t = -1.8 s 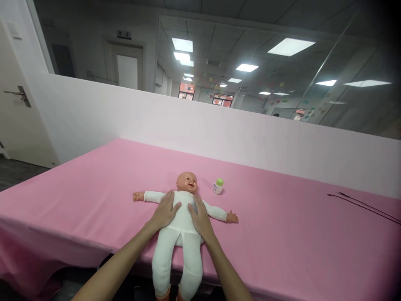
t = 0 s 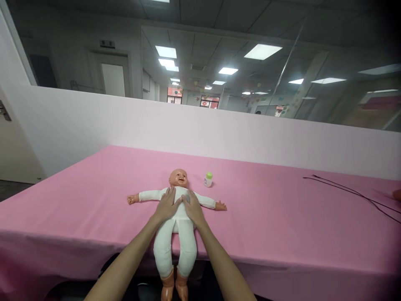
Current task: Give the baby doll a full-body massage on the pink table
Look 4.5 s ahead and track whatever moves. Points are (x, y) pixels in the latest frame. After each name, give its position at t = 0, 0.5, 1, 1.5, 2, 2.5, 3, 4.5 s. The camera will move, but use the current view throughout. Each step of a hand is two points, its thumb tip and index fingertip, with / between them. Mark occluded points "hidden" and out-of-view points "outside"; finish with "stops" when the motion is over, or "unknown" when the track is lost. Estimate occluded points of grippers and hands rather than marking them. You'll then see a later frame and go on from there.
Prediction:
left hand: (181, 197)/(175, 188) (176, 213)/(168, 201) (180, 195)/(173, 187) (177, 215)/(170, 202) (178, 194)/(171, 186) (174, 217)/(173, 204) (180, 195)/(173, 185) outside/(173, 283)
right hand: (183, 195)/(186, 189) (180, 211)/(181, 200) (182, 196)/(183, 188) (180, 212)/(184, 201) (181, 195)/(186, 188) (179, 215)/(184, 203) (180, 196)/(186, 187) (219, 202)/(223, 207)

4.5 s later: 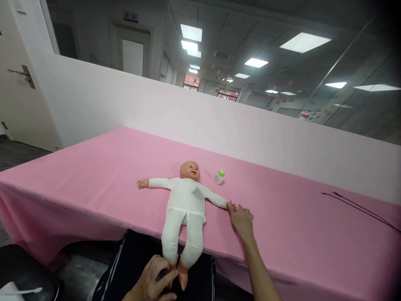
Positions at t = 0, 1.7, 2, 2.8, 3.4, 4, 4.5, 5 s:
left hand: (172, 297)/(177, 273) (156, 280)/(166, 265) (177, 191)/(178, 193) (146, 260)/(154, 257) (160, 204)/(165, 204) (153, 212)/(158, 212) (153, 215)/(160, 217) (165, 204)/(169, 202)
right hand: (231, 203)/(232, 208) (233, 187)/(232, 193) (200, 186)/(198, 191) (228, 184)/(227, 188) (212, 178)/(212, 180) (212, 179)/(211, 182) (219, 180)/(221, 184) (205, 184)/(205, 186)

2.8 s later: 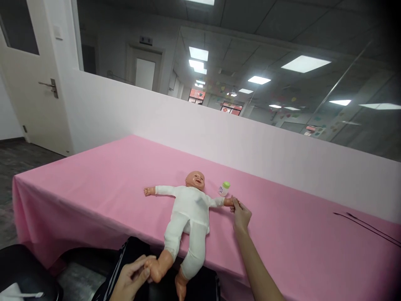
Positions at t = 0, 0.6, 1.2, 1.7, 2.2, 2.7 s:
left hand: (152, 266)/(159, 265) (167, 211)/(171, 212) (160, 218)/(164, 218) (160, 222)/(165, 224) (173, 211)/(175, 210) (157, 235)/(163, 234)
right hand: (233, 196)/(231, 200) (217, 188)/(217, 191) (217, 189)/(216, 192) (224, 191)/(225, 195) (210, 194)/(209, 196) (231, 194)/(233, 201)

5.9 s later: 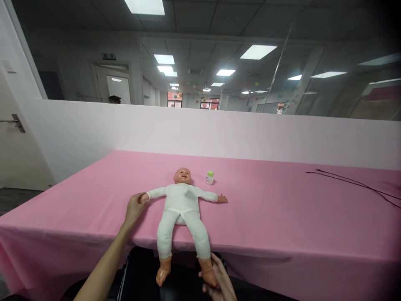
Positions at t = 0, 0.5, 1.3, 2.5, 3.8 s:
left hand: (149, 199)/(147, 195) (171, 182)/(169, 184) (167, 182)/(166, 182) (175, 189)/(174, 190) (151, 185)/(149, 189)
right hand: (214, 265)/(208, 253) (199, 211)/(198, 206) (202, 233)/(197, 220) (191, 200)/(188, 194) (204, 282)/(199, 259)

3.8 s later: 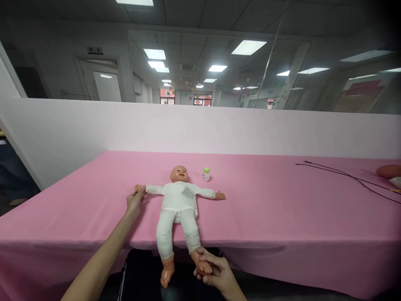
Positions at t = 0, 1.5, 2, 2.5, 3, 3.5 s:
left hand: (147, 186)/(145, 189) (171, 189)/(169, 190) (147, 187)/(144, 190) (176, 189)/(174, 190) (146, 187)/(143, 191) (172, 189)/(171, 188)
right hand: (205, 279)/(199, 256) (188, 210)/(186, 201) (203, 281)/(199, 260) (185, 203)/(184, 196) (204, 284)/(200, 263) (182, 215)/(182, 204)

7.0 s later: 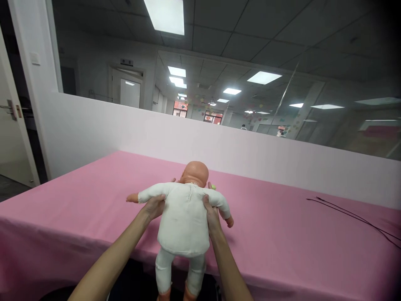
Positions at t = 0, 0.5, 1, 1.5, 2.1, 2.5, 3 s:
baby doll in white outfit: (185, 217) (185, 207) stops
right hand: (206, 194)/(207, 184) (195, 191)/(192, 192) (191, 195)/(188, 194) (196, 201)/(197, 204) (189, 206)/(189, 199) (215, 194)/(213, 191) (215, 194)/(213, 185)

